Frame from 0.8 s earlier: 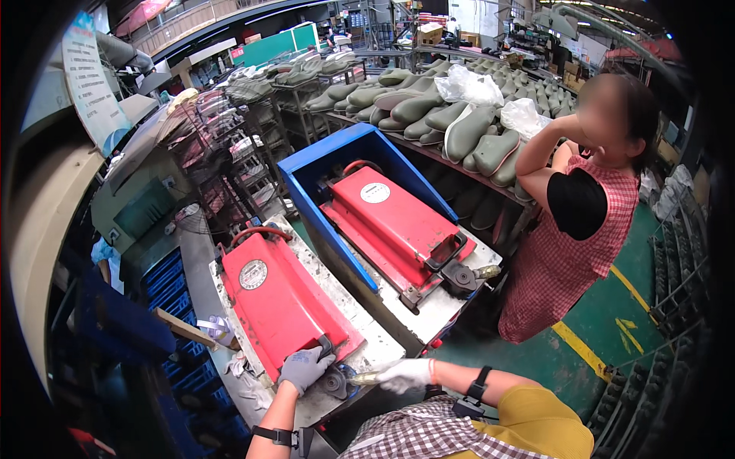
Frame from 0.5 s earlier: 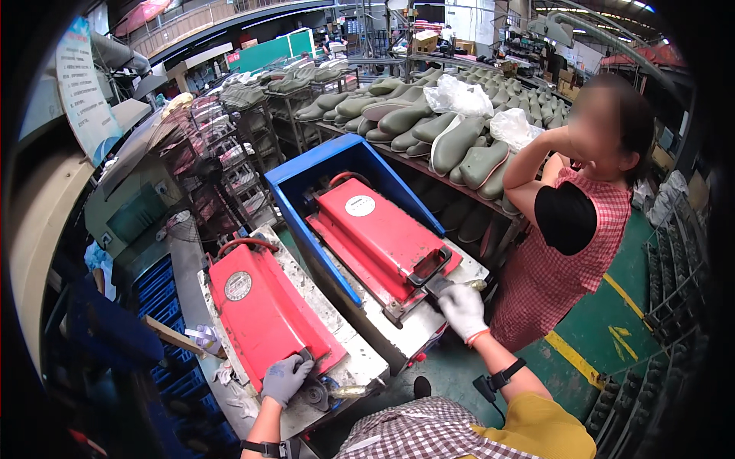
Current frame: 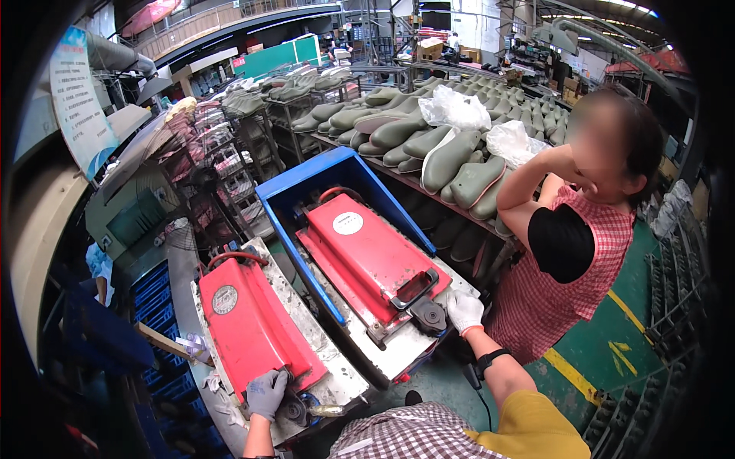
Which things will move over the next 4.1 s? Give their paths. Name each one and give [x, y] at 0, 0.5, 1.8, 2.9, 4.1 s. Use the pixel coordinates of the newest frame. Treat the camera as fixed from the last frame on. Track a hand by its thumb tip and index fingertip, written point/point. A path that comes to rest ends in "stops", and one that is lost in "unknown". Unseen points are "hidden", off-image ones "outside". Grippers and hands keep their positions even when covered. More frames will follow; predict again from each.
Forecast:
red press lid with white round label: [367, 255] [367, 255] [367, 255] [368, 256] [390, 200]
brass-coloured valve lever: [458, 305] [458, 310] [459, 309] [445, 331] hidden
left hand: [286, 374]/[281, 381] [280, 377]/[276, 387] [279, 376]/[277, 382] [413, 320]/[417, 288] [384, 233]/[380, 191]
right hand: [450, 294]/[454, 300] [450, 299]/[452, 305] [452, 298]/[454, 304] [444, 326]/[453, 311] [375, 283]/[381, 257]

